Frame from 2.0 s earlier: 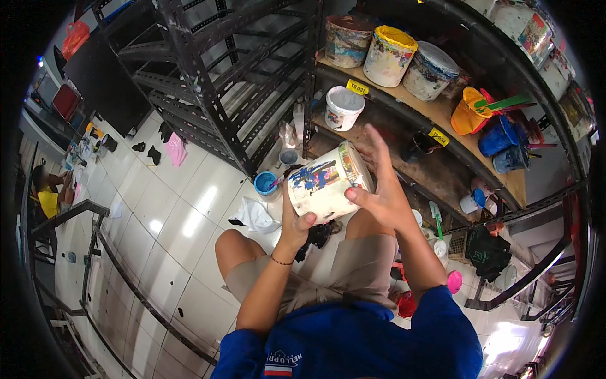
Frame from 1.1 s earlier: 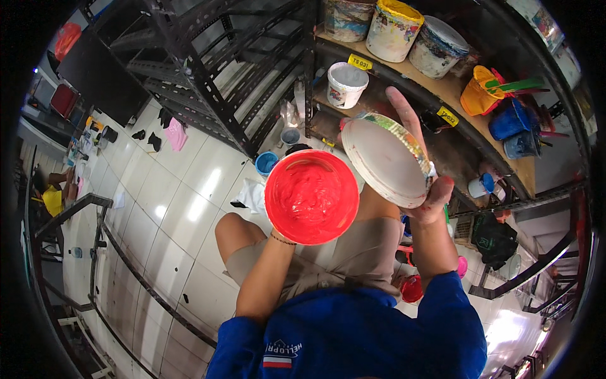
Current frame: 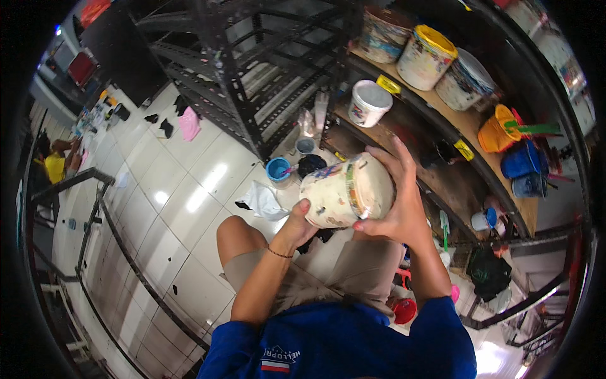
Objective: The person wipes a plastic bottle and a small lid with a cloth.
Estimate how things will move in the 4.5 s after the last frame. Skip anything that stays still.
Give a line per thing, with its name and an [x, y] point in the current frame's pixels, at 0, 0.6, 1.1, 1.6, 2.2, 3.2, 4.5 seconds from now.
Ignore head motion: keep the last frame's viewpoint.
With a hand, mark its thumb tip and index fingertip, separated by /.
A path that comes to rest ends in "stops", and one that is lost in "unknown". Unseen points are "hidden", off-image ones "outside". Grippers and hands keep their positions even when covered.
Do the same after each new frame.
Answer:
paint-stained white tub: [331, 195] [276, 201] [166, 222] [198, 256] [225, 252] [205, 178] [205, 178]
round white tub lid: [373, 188] [288, 178] [154, 203] [190, 240] [221, 238] [197, 173] [197, 173]
black rag: [312, 241] [312, 241] [312, 241] [294, 229] [308, 230] [304, 230] [356, 255]
left hand: [303, 200]/[334, 182] [228, 207]/[272, 184] [151, 238]/[169, 213] [188, 265]/[199, 250] [213, 258]/[230, 247] [199, 236]/[202, 242] [186, 259]/[186, 267]
right hand: [352, 228]/[393, 139] [329, 239]/[374, 137] [309, 211]/[310, 176] [309, 242]/[315, 222] [321, 235]/[326, 230] [313, 239]/[323, 230] [287, 233]/[282, 226]

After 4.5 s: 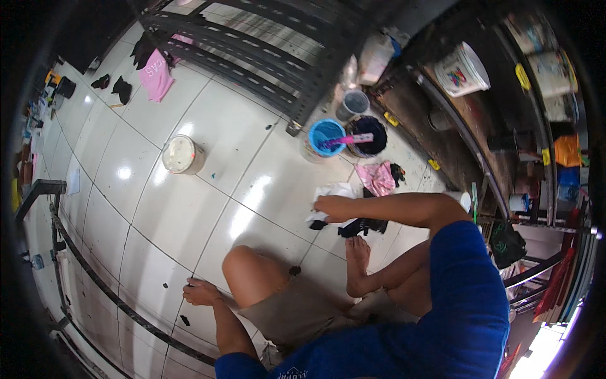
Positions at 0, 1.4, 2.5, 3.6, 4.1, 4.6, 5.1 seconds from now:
translucent plastic bottle with handle: [375, 59] [382, 52] [449, 81] [326, 197] [313, 206] [305, 202] [267, 198]
white cloth: [331, 199] [398, 220] stops
left hand: [188, 281]/[190, 289] [213, 254]/[201, 257] [213, 247]/[195, 246] [212, 246]/[197, 248] [209, 228]/[198, 234] [296, 213]/[284, 220] [231, 202]/[225, 210]
right hand: [325, 221]/[317, 212] [370, 56]/[373, 47] [512, 77]/[502, 74] [343, 207]/[343, 198] [356, 213]/[347, 206] [392, 197]/[395, 200] [380, 193]/[383, 194]

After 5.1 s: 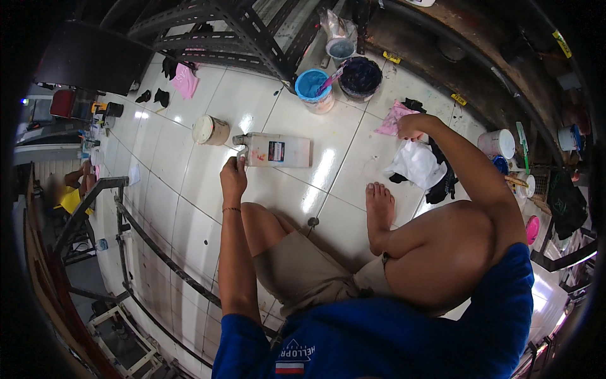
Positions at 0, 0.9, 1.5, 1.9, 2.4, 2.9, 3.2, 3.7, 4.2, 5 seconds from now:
translucent plastic bottle with handle: [277, 151] [278, 150] [274, 143] [271, 140] [273, 159] [275, 153] [260, 147] [263, 144] [248, 147] [253, 145]
stained pink cloth: [396, 118] [396, 118] [401, 120] [383, 121] [255, 136] [258, 147] [276, 143] [280, 135] [254, 136] [262, 145]
left hand: [241, 156]/[240, 165] [260, 158]/[256, 166] [253, 147]/[249, 153] [251, 153]/[247, 151] [265, 162]/[260, 164] [267, 158]/[264, 157] [253, 155]/[250, 160] [260, 152]/[257, 160] [238, 157]/[240, 170] [246, 155]/[246, 167]
right hand: [400, 137]/[406, 139] [427, 126]/[430, 118] [414, 127]/[419, 119] [395, 136]/[399, 128] [264, 141]/[259, 128] [255, 135]/[259, 128] [276, 105]/[272, 110] [282, 122]/[281, 120] [262, 150]/[263, 144] [266, 152]/[266, 148]

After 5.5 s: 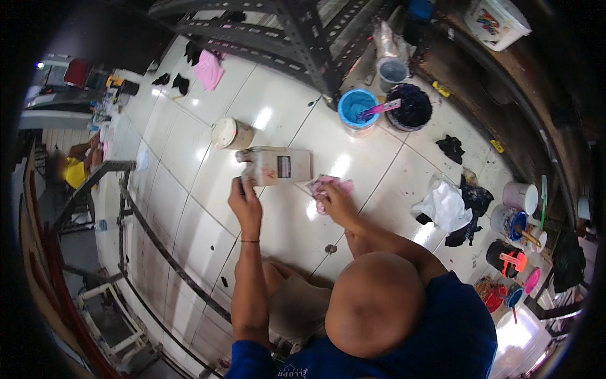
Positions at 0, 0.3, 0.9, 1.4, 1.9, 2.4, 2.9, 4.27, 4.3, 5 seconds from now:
translucent plastic bottle with handle: [277, 166] [217, 169] [271, 184] [295, 177] [296, 183] [298, 182] [278, 172] [288, 180] [288, 182] [283, 191]
stained pink cloth: [329, 190] [337, 188] [336, 179] [319, 165] [319, 163] [333, 181] [339, 175] [301, 167] [302, 171] [290, 220]
left hand: [246, 176]/[250, 185] [180, 199]/[191, 204] [256, 190]/[253, 197] [288, 190]/[280, 184] [288, 197]/[281, 190] [288, 188]/[281, 184] [280, 183]/[273, 192] [281, 185]/[280, 179] [281, 185]/[280, 179] [269, 174]/[263, 182]
right hand: [319, 192]/[320, 187] [330, 195]/[331, 187] [339, 186]/[338, 170] [320, 162]/[317, 157] [317, 171]/[323, 159] [334, 171]/[339, 162] [350, 165]/[358, 154] [302, 175]/[300, 163] [302, 178]/[301, 167] [290, 218]/[288, 208]

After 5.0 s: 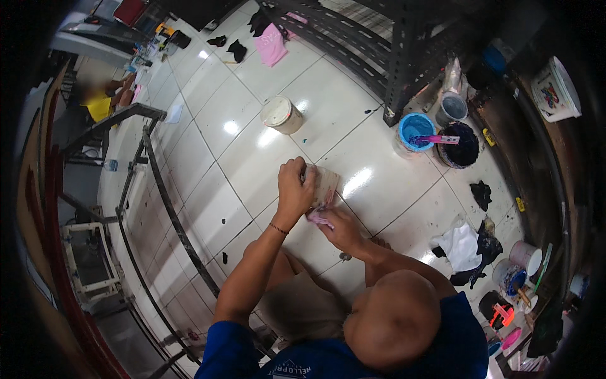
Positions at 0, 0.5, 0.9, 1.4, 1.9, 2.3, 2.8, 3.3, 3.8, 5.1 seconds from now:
translucent plastic bottle with handle: [323, 188] [316, 170] [315, 172] [324, 175] [301, 182] [290, 189] [295, 195] [291, 201] [287, 199] [312, 181]
stained pink cloth: [319, 218] [321, 183] [320, 181] [328, 196] [325, 175] [289, 180] [334, 170] [319, 180] [309, 171] [323, 174]
left hand: [314, 167]/[305, 174] [301, 157]/[297, 171] [299, 155]/[295, 169] [304, 154]/[301, 168] [273, 164]/[274, 179] [257, 178]/[261, 188] [249, 206]/[261, 207] [253, 210]/[263, 214] [250, 212]/[260, 212] [286, 166]/[288, 179]
right hand: [319, 216]/[320, 206] [319, 187]/[319, 177] [319, 183]/[318, 176] [327, 203]/[327, 198] [320, 183]/[316, 178] [291, 185]/[287, 179] [338, 167]/[335, 164] [321, 178]/[324, 176] [313, 173]/[322, 174] [320, 168]/[322, 168]

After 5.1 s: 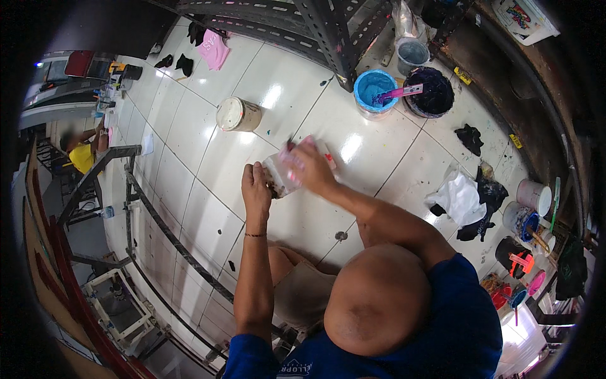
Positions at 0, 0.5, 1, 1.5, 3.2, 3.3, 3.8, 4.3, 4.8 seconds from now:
translucent plastic bottle with handle: [287, 171] [306, 168] [308, 186] [315, 173] [294, 190] [294, 191] [296, 162] [286, 169] [279, 178]
stained pink cloth: [294, 161] [328, 138] [318, 178] [317, 144] [299, 158] [301, 166] [322, 156] [341, 152] [305, 162]
left hand: [256, 163]/[262, 175] [268, 171]/[272, 185] [305, 213]/[298, 212] [312, 192]/[304, 193] [283, 198]/[280, 203] [286, 193]/[282, 201] [266, 147]/[267, 164] [256, 171]/[254, 168] [259, 183]/[256, 190]
right hand: [289, 157]/[292, 155] [323, 134]/[326, 136] [318, 177]/[320, 171] [312, 144]/[316, 143] [297, 163]/[304, 162] [301, 167]/[307, 165] [319, 157]/[322, 153] [343, 149]/[343, 141] [309, 158]/[311, 150]

